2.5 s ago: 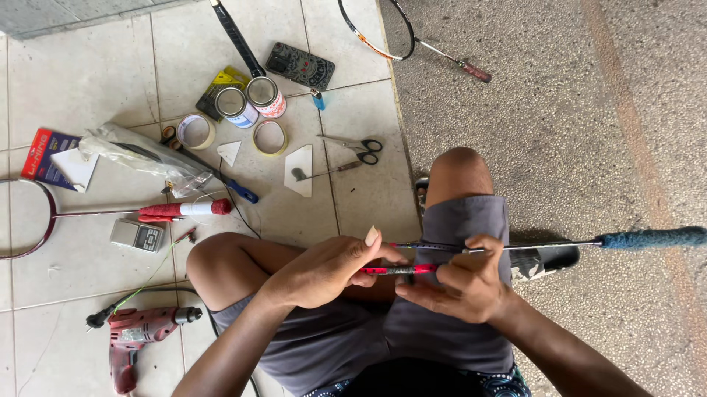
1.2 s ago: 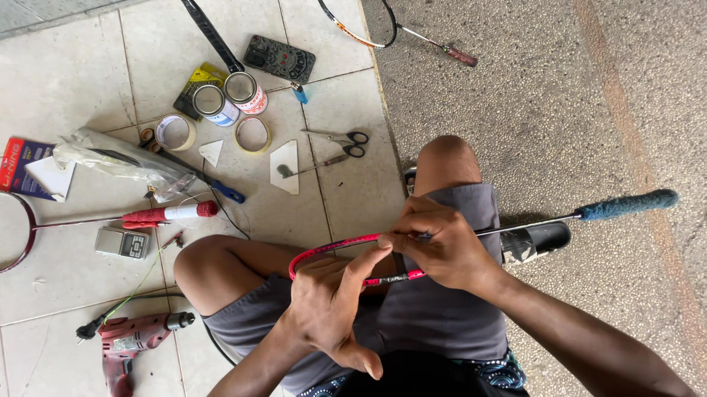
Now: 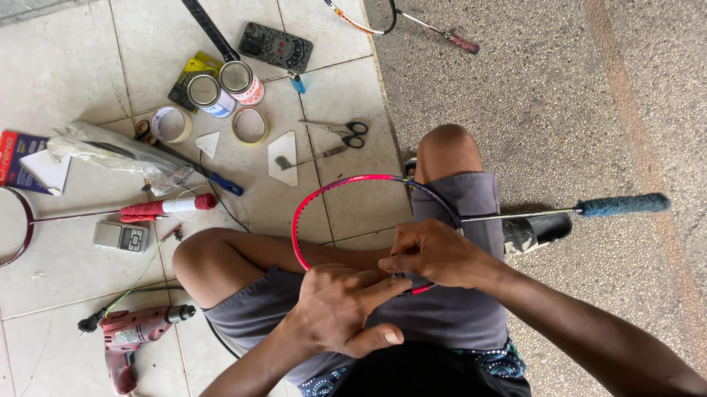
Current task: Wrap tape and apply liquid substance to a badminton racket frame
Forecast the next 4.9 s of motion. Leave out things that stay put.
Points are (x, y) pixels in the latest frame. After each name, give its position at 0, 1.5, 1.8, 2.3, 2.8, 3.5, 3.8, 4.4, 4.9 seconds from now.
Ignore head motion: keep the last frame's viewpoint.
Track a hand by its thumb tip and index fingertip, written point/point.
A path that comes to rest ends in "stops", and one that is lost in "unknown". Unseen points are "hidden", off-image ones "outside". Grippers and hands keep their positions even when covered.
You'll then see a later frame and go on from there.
pink and navy badminton racket with blue grip: (475, 218) (493, 251) (492, 251) (486, 250) (493, 250) (454, 224) (455, 223) (464, 216) (462, 217)
left hand: (403, 334)/(409, 282) (396, 321)/(378, 218) (399, 380)/(380, 252) (413, 378)/(402, 297) (385, 357)/(399, 298) (350, 263)/(393, 279) (353, 248)/(380, 290) (348, 260)/(360, 251) (333, 251)/(370, 242)
right hand: (382, 264)/(391, 273) (399, 270)/(396, 269) (391, 273)/(395, 280) (392, 291)/(407, 302) (402, 258)/(387, 254) (420, 233)/(393, 220) (419, 227)/(395, 215) (415, 197)/(397, 187) (410, 199)/(392, 188)

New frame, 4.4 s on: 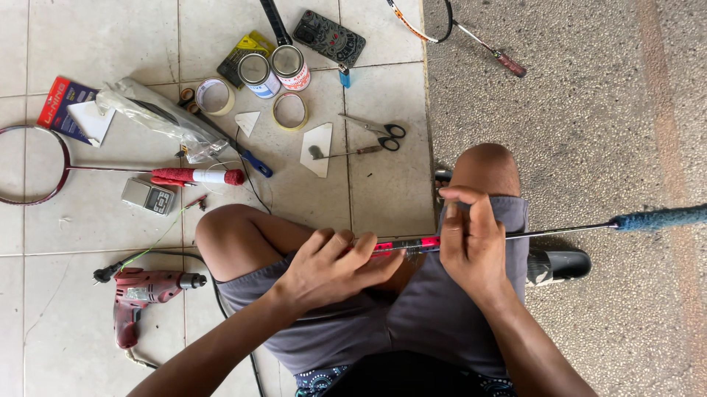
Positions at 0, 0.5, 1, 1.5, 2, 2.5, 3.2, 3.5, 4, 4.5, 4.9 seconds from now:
pink and navy badminton racket with blue grip: (508, 236) (507, 237) (502, 237) (504, 238) (501, 239) (496, 234) (422, 141) (419, 144) stops
left hand: (381, 259)/(395, 253) (368, 247)/(408, 245) (384, 261)/(397, 237) (359, 252)/(412, 253) (367, 258)/(406, 254) (388, 286)/(405, 255) (355, 222)/(368, 194) (351, 202)/(346, 156) (301, 181)/(304, 149) (305, 190)/(313, 166) (296, 156)/(286, 134)
right hand: (458, 209)/(442, 196) (452, 210)/(437, 196) (447, 216)/(437, 203) (448, 214)/(431, 200) (443, 219)/(426, 208) (447, 225)/(433, 214) (389, 152)/(376, 147) (390, 157)/(379, 150) (391, 154)/(379, 148) (391, 154)/(378, 149) (389, 151)/(373, 147)

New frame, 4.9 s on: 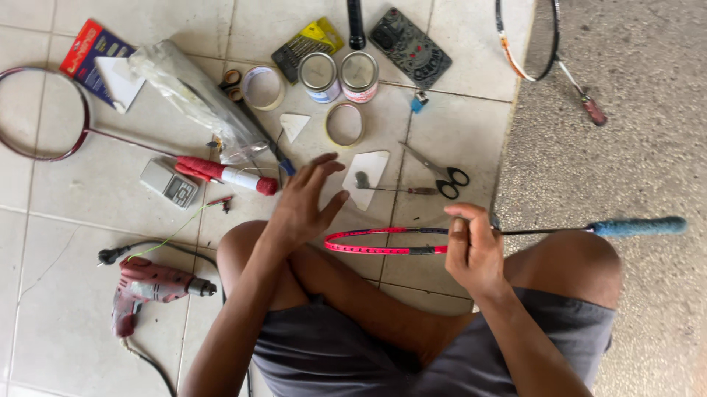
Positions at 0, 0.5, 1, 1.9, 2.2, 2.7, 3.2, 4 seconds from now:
pink and navy badminton racket with blue grip: (506, 233) (515, 235) (515, 234) (514, 234) (513, 234) (512, 234) (518, 237) outside
left hand: (347, 194)/(342, 166) (419, 307)/(433, 257) (417, 314)/(437, 253) (419, 315)/(440, 252) (418, 316)/(438, 247) (415, 285)/(433, 251) (410, 225)/(431, 267) outside
right hand: (462, 222)/(444, 212) (462, 223)/(453, 216) (464, 225)/(454, 220) (464, 226)/(456, 222) (464, 228)/(459, 231) (460, 225)/(459, 233) (473, 239)/(454, 223) (570, 369)/(558, 347)

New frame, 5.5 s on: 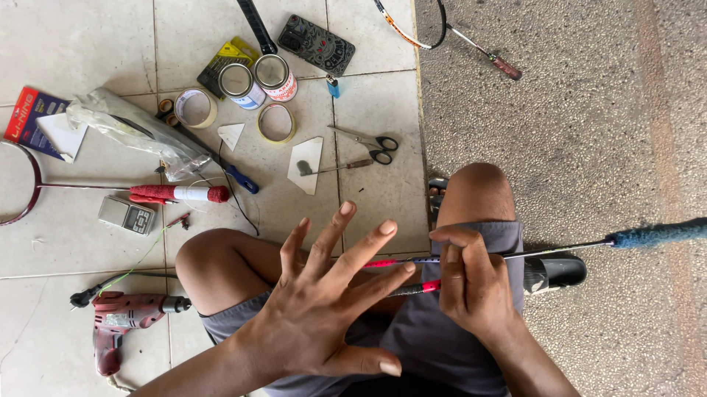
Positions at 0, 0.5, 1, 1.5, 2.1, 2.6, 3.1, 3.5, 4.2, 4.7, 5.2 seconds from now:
pink and navy badminton racket with blue grip: (510, 256) (508, 254) (508, 254) (502, 252) (495, 248) (500, 248) (499, 248) (499, 249) (482, 251) (488, 251) (491, 250)
left hand: (401, 375)/(413, 266) (402, 374)/(414, 269) (405, 378)/(424, 294) (376, 300)/(418, 283) (387, 262)/(412, 312) (368, 380)/(409, 301) outside/(404, 307) (373, 372)/(388, 271) (360, 258)/(387, 309) (389, 305)/(398, 264) outside/(409, 303)
right hand: (456, 250)/(439, 237) (452, 250)/(434, 238) (457, 251)/(439, 234) (454, 253)/(435, 241) (449, 252)/(427, 244) (453, 253)/(429, 244) (456, 254)/(432, 244) (454, 256)/(428, 244) (450, 262)/(422, 253) (443, 259)/(427, 256) (448, 260)/(423, 250)

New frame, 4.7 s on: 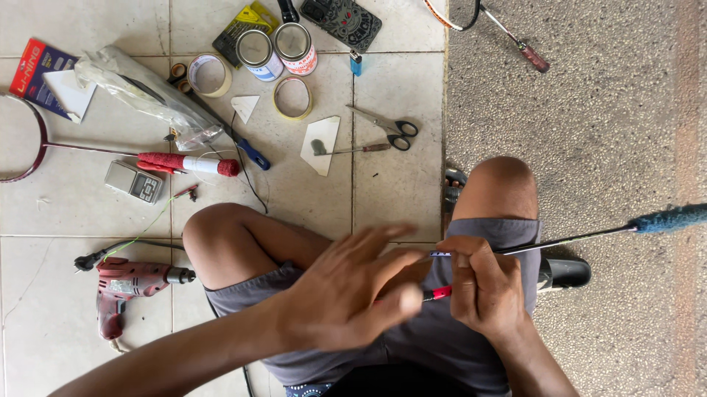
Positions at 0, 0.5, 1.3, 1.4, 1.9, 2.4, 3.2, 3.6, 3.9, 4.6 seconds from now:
left hand: (416, 300)/(424, 257) (398, 395)/(433, 298) (395, 242)/(445, 284) (398, 247)/(421, 281) (401, 381)/(426, 292) (376, 245)/(423, 259) (389, 374)/(419, 293) (395, 345)/(404, 271) (371, 304)/(398, 257) (361, 264)/(360, 203)
right hand: (465, 255)/(449, 249) (471, 256)/(446, 243) (467, 250)/(443, 244) (461, 250)/(440, 241) (463, 249)/(445, 238) (468, 252)/(443, 238) (462, 237)/(451, 223) (456, 238)/(446, 226) (458, 241)/(448, 228) (463, 236)/(453, 227)

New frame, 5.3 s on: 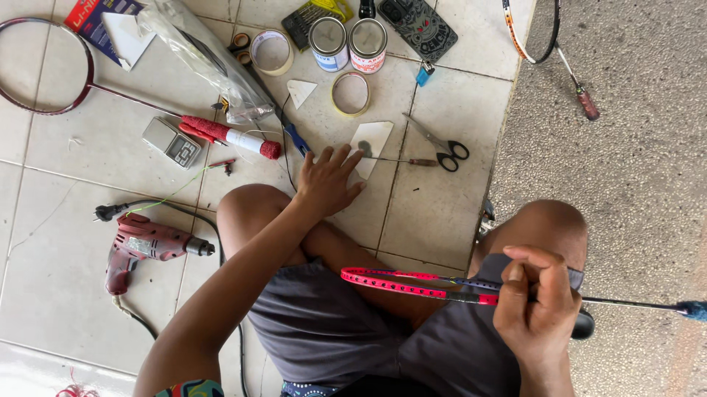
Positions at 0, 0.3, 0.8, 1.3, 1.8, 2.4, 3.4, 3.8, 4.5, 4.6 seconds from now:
left hand: (363, 183)/(359, 151) (362, 182)/(358, 154) (394, 279)/(431, 232) (454, 358)/(467, 292) (449, 365)/(472, 282) (435, 392)/(468, 319) (440, 378)/(466, 308) (438, 377)/(477, 307) outside/(474, 326) (438, 386)/(475, 319)
right hand: (523, 266)/(515, 252) (520, 264)/(512, 250) (519, 268)/(513, 256) (517, 274)/(510, 259) (516, 276)/(506, 261) (522, 273)/(510, 260) (520, 279)/(507, 263) (516, 280)/(504, 264) (519, 280)/(505, 267) (522, 282)/(506, 266)

